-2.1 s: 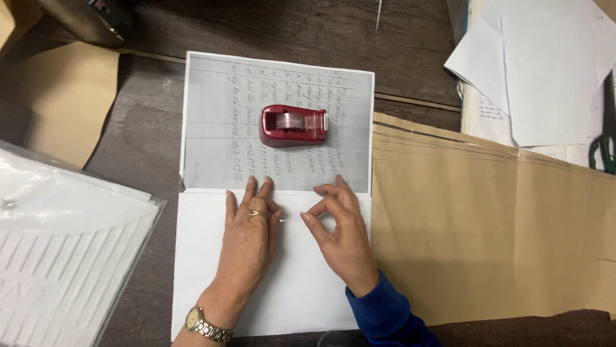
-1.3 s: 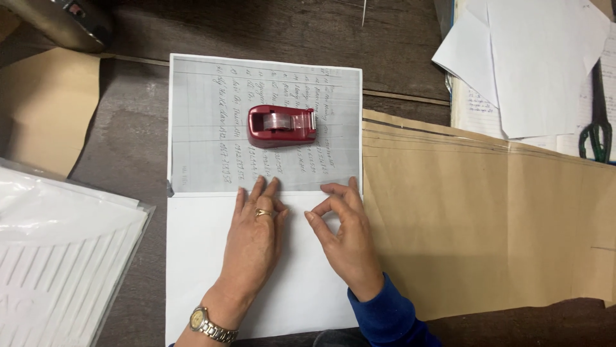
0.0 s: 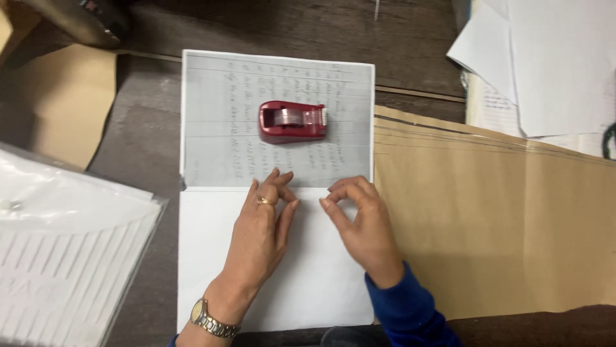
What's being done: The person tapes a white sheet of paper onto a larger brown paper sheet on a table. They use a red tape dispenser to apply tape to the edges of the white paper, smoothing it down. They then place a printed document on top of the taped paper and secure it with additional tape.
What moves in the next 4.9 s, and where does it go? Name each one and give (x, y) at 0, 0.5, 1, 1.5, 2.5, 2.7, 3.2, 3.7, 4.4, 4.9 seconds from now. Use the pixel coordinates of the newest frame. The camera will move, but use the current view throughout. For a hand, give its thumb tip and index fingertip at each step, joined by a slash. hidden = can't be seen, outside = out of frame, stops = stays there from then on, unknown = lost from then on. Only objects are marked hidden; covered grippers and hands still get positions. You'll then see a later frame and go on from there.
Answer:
clear tape strip: (309, 200) (283, 184) (283, 186) (285, 187) (286, 186) (285, 185) (289, 187) (290, 196) stops
clear tape strip: hidden hidden hidden hidden hidden hidden hidden (311, 117) (331, 116) (388, 124)
left hand: (292, 204)/(291, 199) (268, 181)/(262, 185) (268, 184)/(263, 187) (271, 185)/(265, 188) (270, 184)/(261, 182) (271, 191)/(273, 187) (265, 209)/(274, 191) (293, 148)/(278, 97) (301, 144)/(296, 105) (302, 152)/(288, 103)
right hand: (323, 201)/(330, 206) (298, 184)/(301, 187) (298, 188)/(305, 191) (299, 187)/(307, 192) (300, 186)/(307, 192) (300, 185)/(313, 192) (304, 186)/(317, 184) (315, 111)/(313, 107) (337, 120)/(353, 116) (405, 124)/(399, 115)

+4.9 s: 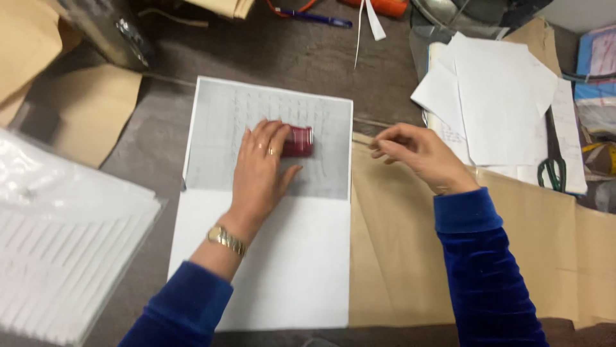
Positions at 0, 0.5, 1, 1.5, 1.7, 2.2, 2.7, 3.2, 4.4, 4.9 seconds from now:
clear tape strip: (366, 146) (403, 227) (402, 248) (429, 188) (423, 169) (411, 193) (389, 205) (371, 208) (359, 203) (355, 203)
left hand: (295, 168)/(286, 126) (396, 237)/(376, 205) (402, 245)/(397, 249) (364, 260)/(349, 246) (377, 246)/(372, 220) (369, 246)/(365, 224) (368, 236)/(363, 219) (367, 227)/(342, 210) (359, 217)/(358, 224) (354, 217)/(355, 226)
right hand: (379, 146)/(374, 140) (414, 217)/(415, 237) (442, 227)/(397, 210) (423, 182)/(424, 178) (423, 160)/(423, 158) (422, 190)/(421, 188) (398, 196)/(399, 192) (378, 191)/(381, 190) (362, 191)/(361, 190) (358, 191)/(357, 188)

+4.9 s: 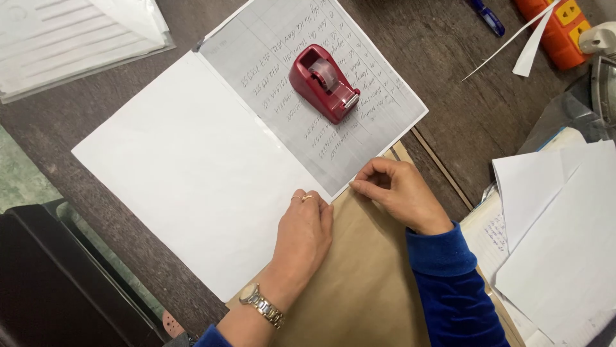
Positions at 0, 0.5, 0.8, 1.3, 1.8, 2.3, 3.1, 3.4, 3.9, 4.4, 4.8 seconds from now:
left hand: (328, 206)/(322, 215) (328, 207)/(320, 216) (328, 207)/(319, 215) (328, 207)/(318, 214) (327, 205)/(319, 213) (330, 204)/(316, 210) (335, 244)/(343, 205) (357, 260)/(345, 206) (361, 265)/(350, 206) stops
right hand: (353, 185)/(355, 182) (353, 189)/(357, 186) (353, 187)/(357, 184) (351, 185)/(355, 184) (350, 184)/(354, 183) (351, 185)/(356, 184) (347, 183)/(357, 187) (347, 183)/(358, 186) (348, 183)/(358, 186) (347, 182)/(355, 183) (349, 182)/(376, 158)

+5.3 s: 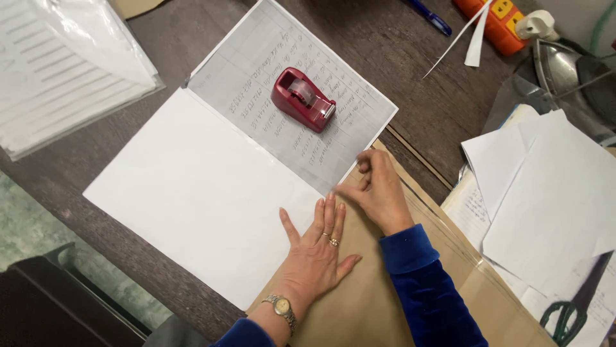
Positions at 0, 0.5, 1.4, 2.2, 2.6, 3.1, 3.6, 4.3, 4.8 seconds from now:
clear tape strip: hidden hidden (308, 104) (339, 123) (320, 144) (265, 216) (240, 214) (258, 210) (257, 211)
left hand: (362, 257)/(342, 205) (306, 332)/(326, 266) (278, 117)/(306, 83) (277, 112)/(298, 87) (296, 111)/(310, 87) (255, 207)/(248, 208) (241, 205)/(237, 207) (240, 201)/(241, 201) (239, 201)/(236, 204)
right hand: (336, 188)/(358, 162) (333, 187)/(352, 174) (309, 104)/(317, 106) (351, 125)/(363, 129) (325, 152)/(329, 159) (270, 229)/(271, 227) (304, 216)/(273, 211) (272, 224)/(272, 221) (273, 221)/(287, 213)

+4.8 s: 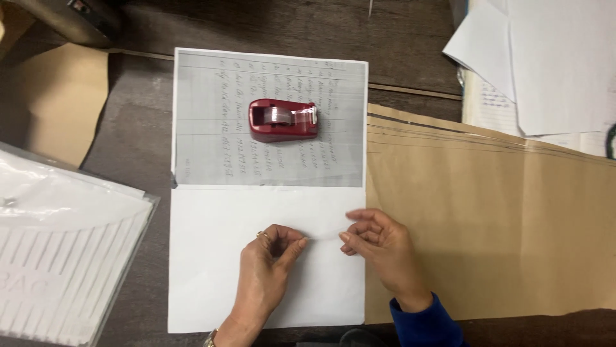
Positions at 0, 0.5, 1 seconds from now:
clear tape strip: (324, 237) (318, 185) (320, 188)
left hand: (304, 241)/(303, 245) (299, 187)/(293, 183) (295, 190)/(287, 177)
right hand: (343, 235)/(348, 219) (336, 192)/(342, 185) (338, 191)/(349, 171)

